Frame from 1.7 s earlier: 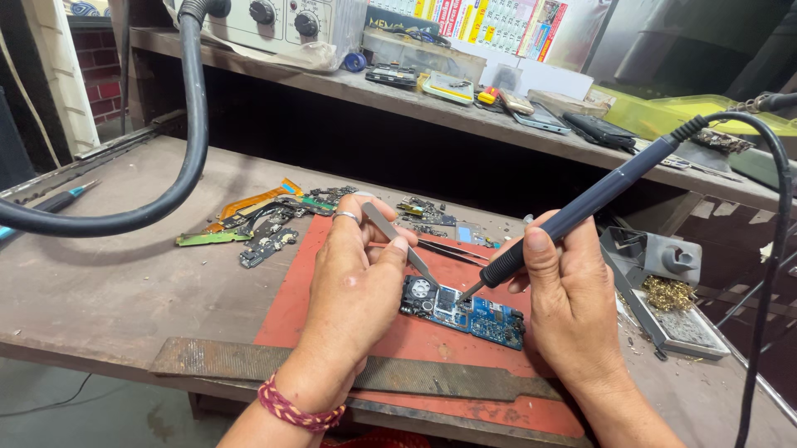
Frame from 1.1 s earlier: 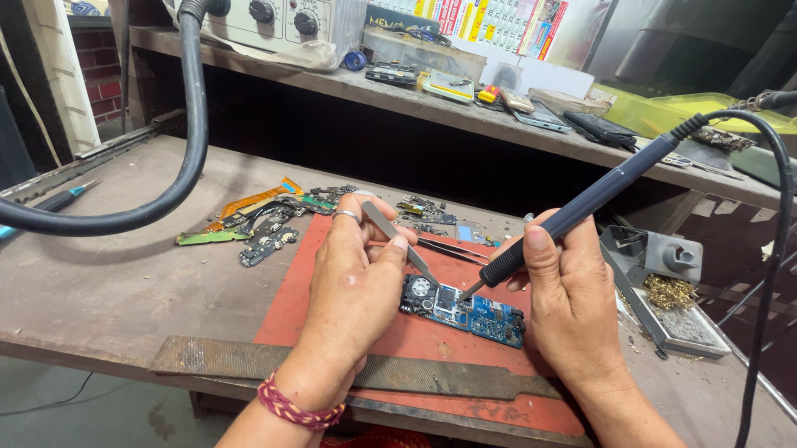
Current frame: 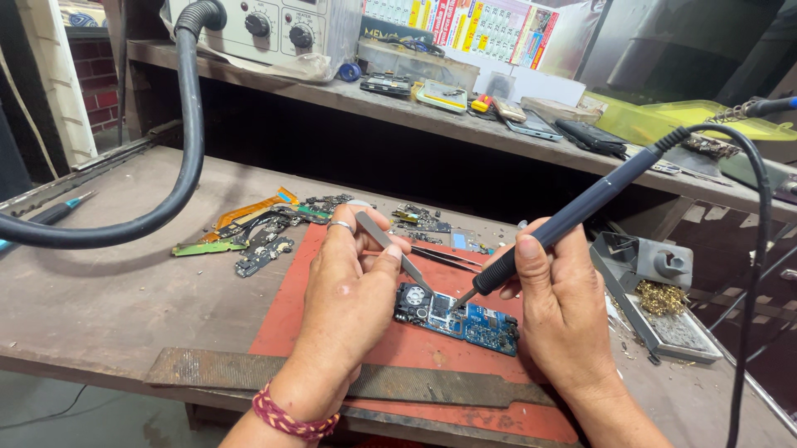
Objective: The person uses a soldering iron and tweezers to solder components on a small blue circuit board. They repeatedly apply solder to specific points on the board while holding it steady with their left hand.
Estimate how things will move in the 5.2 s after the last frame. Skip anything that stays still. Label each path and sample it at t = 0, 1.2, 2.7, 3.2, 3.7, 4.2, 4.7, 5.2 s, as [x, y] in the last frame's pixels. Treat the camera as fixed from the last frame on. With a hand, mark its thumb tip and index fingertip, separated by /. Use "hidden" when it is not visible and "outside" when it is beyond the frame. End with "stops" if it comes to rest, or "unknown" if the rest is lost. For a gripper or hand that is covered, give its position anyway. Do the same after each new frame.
blue-grey soldering iron: [578, 209] [581, 214] [573, 216] [571, 196] [528, 181] [532, 185] [525, 191] [532, 188]
silver curved tweezers: [394, 251] [377, 252] [361, 279] stops
white solder wire spool: [359, 210] [359, 210] [359, 210] [359, 210] [359, 210] [356, 225] [334, 205] [350, 219]
left hand: [398, 247]/[388, 227] [372, 251]/[360, 221] [335, 258]/[325, 254] [320, 184]/[303, 171] [359, 238]/[346, 187] [363, 245]/[364, 215] [346, 224]/[345, 197] [362, 234]/[375, 201]
right hand: [526, 236]/[519, 241] [532, 237]/[524, 238] [532, 231]/[521, 234] [538, 202]/[519, 213] [498, 178]/[481, 188] [498, 186]/[481, 196] [493, 195]/[479, 204] [495, 193]/[484, 200]

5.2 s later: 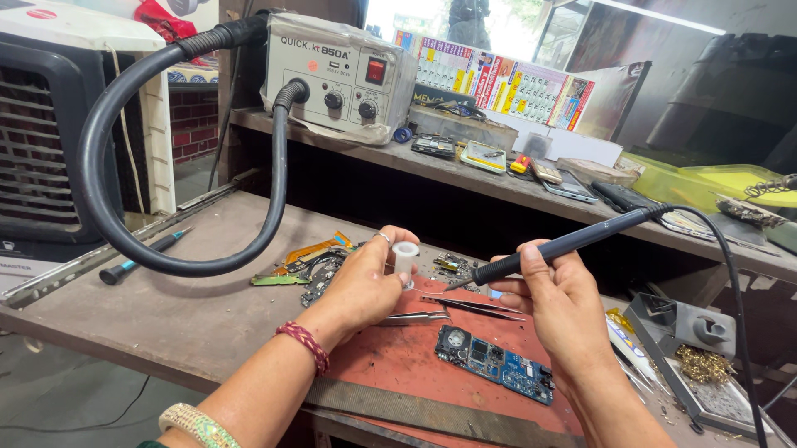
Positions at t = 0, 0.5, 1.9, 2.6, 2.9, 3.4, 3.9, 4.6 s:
left hand: [403, 275]/[416, 246] [404, 277]/[415, 248] [402, 280]/[412, 252] [402, 283]/[411, 255] [401, 281]/[410, 253] [401, 282]/[411, 255] [399, 280]/[406, 249] [399, 285]/[401, 251]

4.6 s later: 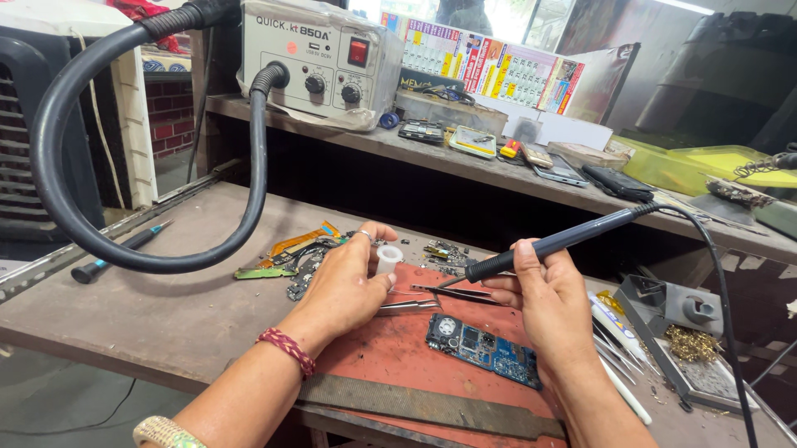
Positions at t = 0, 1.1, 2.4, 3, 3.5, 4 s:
blue-grey soldering iron: [558, 241] [719, 268] outside [793, 295] [794, 297] outside
left hand: [389, 275]/[391, 241] [537, 270]/[538, 245] [655, 317]/[674, 268] [656, 318]/[672, 269] [644, 317]/[658, 275] [565, 288]/[589, 249]
right hand: [524, 243]/[510, 251] [675, 260]/[656, 265] [777, 291]/[776, 289] [741, 290]/[743, 293] [741, 290]/[747, 292] [740, 267]/[740, 277]

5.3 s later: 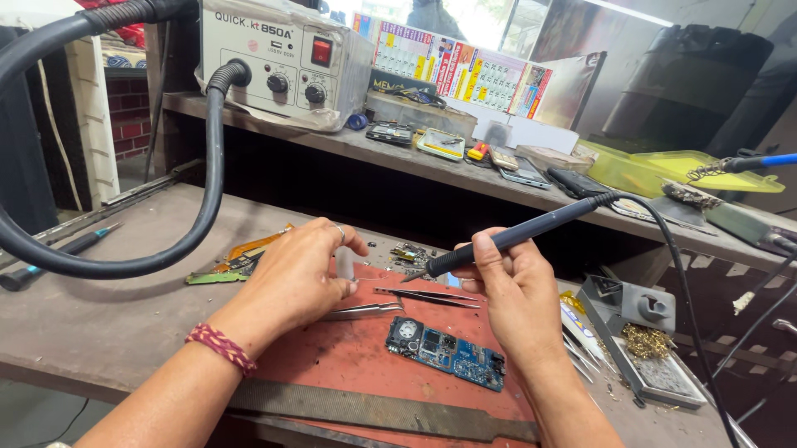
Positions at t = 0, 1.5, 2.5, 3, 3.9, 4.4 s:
blue-grey soldering iron: [517, 234] [531, 247] [520, 250] stops
white solder wire spool: [345, 264] [359, 272] [362, 264] [358, 251] [363, 265] [361, 272]
left hand: [344, 289]/[359, 253] [366, 291]/[374, 247] [373, 282]/[378, 236] [372, 269]/[373, 224] [376, 281]/[385, 237] [368, 285]/[386, 243]
right hand: [483, 236]/[474, 239] [495, 246]/[482, 247] [482, 249]/[471, 252] stops

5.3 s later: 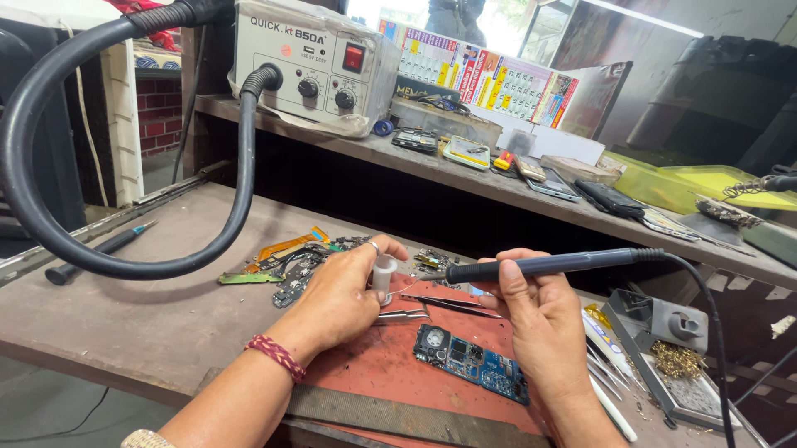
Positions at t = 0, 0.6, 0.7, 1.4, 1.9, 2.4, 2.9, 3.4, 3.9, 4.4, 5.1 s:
white solder wire spool: [382, 277] [380, 257] [380, 259] [381, 262] stops
left hand: [383, 295]/[403, 257] [382, 272]/[393, 233] [383, 278]/[395, 234] [375, 272]/[402, 234] [374, 276]/[401, 234] [377, 277]/[401, 234] [372, 276]/[399, 235] [387, 254]/[396, 217] [389, 251]/[393, 224] [412, 277]/[417, 264] [410, 320]/[414, 303]
right hand: [509, 262]/[498, 258] [509, 262]/[498, 257] [509, 262]/[495, 259] [492, 269]/[489, 259] [492, 267]/[485, 260] [491, 269]/[484, 261] [492, 267]/[486, 260] [505, 263]/[497, 258] [530, 261]/[515, 264] [534, 257]/[517, 263] [541, 258]/[525, 274]

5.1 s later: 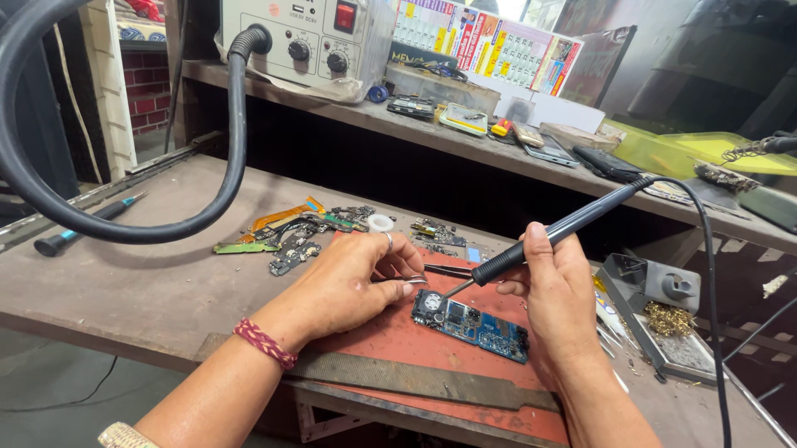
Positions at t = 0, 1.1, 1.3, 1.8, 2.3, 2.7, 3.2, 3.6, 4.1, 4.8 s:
blue-grey soldering iron: [558, 230] [546, 230] [547, 230] [531, 229] stops
left hand: [408, 289]/[412, 273] [410, 309]/[433, 269] [410, 312]/[433, 272] [410, 310]/[431, 268] [409, 311]/[434, 271] stops
right hand: [539, 227]/[522, 243] [524, 229]/[515, 249] [524, 227]/[515, 248] [508, 230]/[496, 246] [505, 232]/[492, 244] stops

